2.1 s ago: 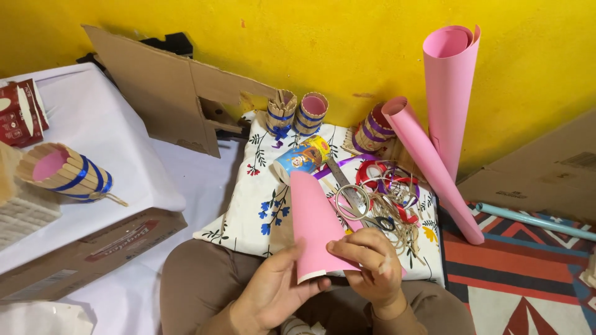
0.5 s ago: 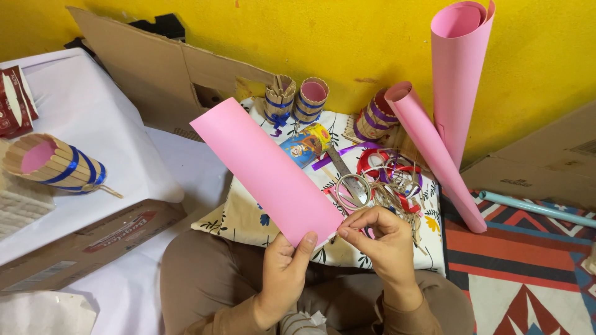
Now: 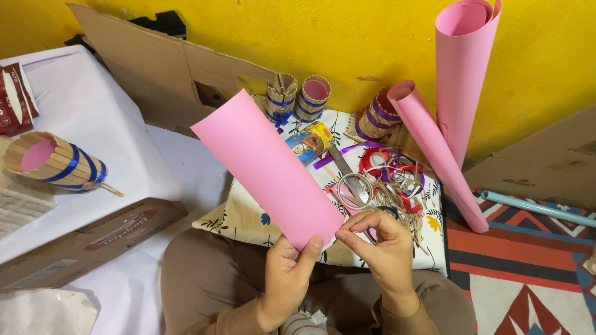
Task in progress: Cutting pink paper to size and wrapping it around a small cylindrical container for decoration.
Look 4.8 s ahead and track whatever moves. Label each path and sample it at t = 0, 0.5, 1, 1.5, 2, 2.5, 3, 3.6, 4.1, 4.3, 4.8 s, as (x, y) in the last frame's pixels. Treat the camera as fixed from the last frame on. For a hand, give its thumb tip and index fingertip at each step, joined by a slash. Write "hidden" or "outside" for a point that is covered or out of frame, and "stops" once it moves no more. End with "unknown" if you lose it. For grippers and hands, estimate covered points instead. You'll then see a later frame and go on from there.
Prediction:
pink paper sheet: (268, 173) (256, 187) (255, 193) (265, 199) (264, 197) (275, 182) (291, 202) (303, 177) (291, 180) stops
left hand: (317, 244)/(320, 239) (326, 255)/(320, 248) (329, 261)/(324, 254) (334, 267)/(330, 261) (333, 267)/(332, 257) (329, 259)/(321, 244) (316, 232)/(322, 223) (323, 240)/(324, 233) (316, 229)/(317, 225) stops
right hand: (340, 237)/(353, 235) (338, 246)/(350, 244) (341, 253)/(355, 241) (350, 253)/(359, 245) (351, 253)/(360, 240) (358, 238)/(375, 210) (344, 233)/(345, 225) (336, 254)/(341, 249) (329, 234)/(330, 230) (329, 230)/(331, 231) (326, 233)/(333, 236)

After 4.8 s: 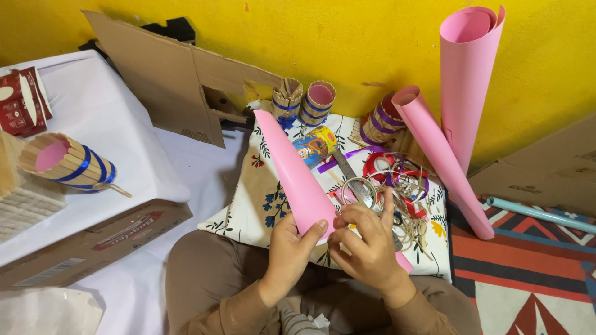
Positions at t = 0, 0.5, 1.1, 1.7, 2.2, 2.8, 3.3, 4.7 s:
pink paper sheet: (297, 181) (295, 174) (300, 179) (292, 183) (257, 190) (266, 186) (273, 170) (274, 187)
left hand: (321, 227)/(320, 223) (321, 227)/(318, 222) (323, 231)/(323, 222) (321, 230)/(322, 224) (323, 232)/(322, 230) (329, 235)/(328, 238) (325, 230)/(322, 226) (325, 228)/(319, 230)

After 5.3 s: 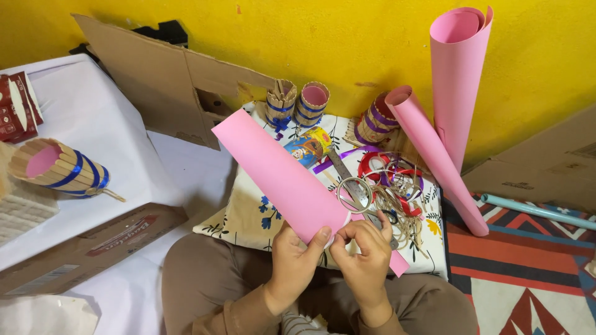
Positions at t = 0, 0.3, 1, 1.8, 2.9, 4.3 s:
pink paper sheet: (281, 179) (286, 174) (280, 180) (298, 200) (294, 194) (313, 155)
left hand: (325, 232)/(320, 226) (324, 230)/(319, 227) (325, 232)/(320, 226) (319, 229)/(315, 226) (321, 233)/(315, 229) (335, 196)/(333, 190)
right hand: (335, 237)/(341, 243) (338, 238)/(342, 241) (336, 238)/(341, 242) (334, 249)/(334, 242) (336, 243)/(335, 244) (342, 204)/(345, 202)

